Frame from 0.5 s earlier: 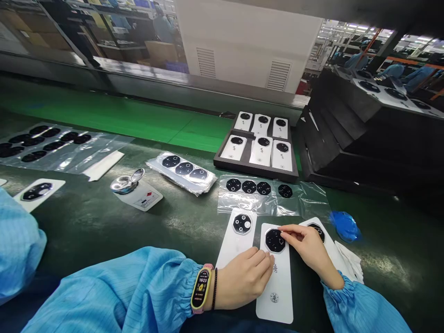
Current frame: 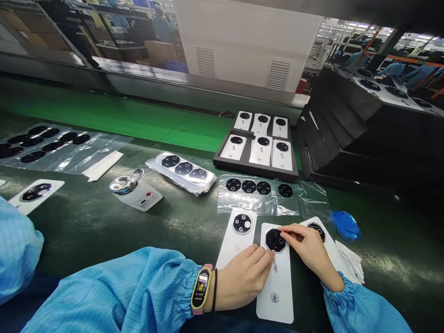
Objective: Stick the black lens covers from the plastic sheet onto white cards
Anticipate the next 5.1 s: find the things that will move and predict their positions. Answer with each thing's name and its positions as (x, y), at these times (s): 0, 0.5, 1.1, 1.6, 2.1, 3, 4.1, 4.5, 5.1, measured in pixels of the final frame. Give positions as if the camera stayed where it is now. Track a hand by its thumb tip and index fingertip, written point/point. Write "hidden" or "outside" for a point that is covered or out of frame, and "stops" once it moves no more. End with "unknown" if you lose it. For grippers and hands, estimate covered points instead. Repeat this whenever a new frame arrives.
white card with black lettering: (275, 272) (275, 272) (275, 272) (275, 272) (275, 272) (275, 272) (290, 279) (383, 233) (397, 203)
black round lens cover: (275, 240) (275, 240) (275, 240) (275, 240) (274, 240) (279, 243) (296, 254) (351, 220) (359, 216)
left hand: (264, 266)/(273, 253) (266, 267)/(269, 258) (262, 264)/(274, 248) (266, 267)/(274, 250) (262, 267)/(274, 250) (263, 266)/(274, 259) (263, 263)/(275, 259) (331, 248)/(365, 182) (342, 230)/(389, 202)
right hand: (281, 231)/(273, 231) (280, 229)/(274, 233) (286, 232)/(275, 235) (287, 232)/(275, 235) (287, 236)/(275, 240) (294, 229)/(287, 228) (304, 237)/(294, 232) (371, 205)/(346, 196) (381, 211)/(369, 195)

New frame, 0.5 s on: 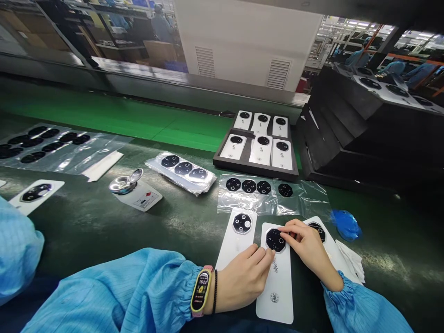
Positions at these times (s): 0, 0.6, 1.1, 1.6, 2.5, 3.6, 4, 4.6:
white card with black lettering: (275, 272) (275, 272) (275, 272) (275, 272) (275, 272) (288, 278) (354, 234) (369, 211)
black round lens cover: (275, 240) (275, 240) (275, 240) (275, 240) (279, 242) (296, 254) (351, 220) (360, 216)
left hand: (266, 267)/(269, 258) (262, 264)/(274, 248) (267, 267)/(274, 249) (263, 267)/(274, 250) (263, 266)/(274, 259) (264, 262)/(276, 259) (332, 248)/(366, 181) (343, 230)/(391, 202)
right hand: (280, 229)/(274, 233) (287, 232)/(275, 235) (287, 232)/(276, 235) (287, 235)/(276, 240) (295, 229)/(288, 227) (304, 236)/(295, 232) (372, 204)/(347, 195) (382, 211)/(369, 194)

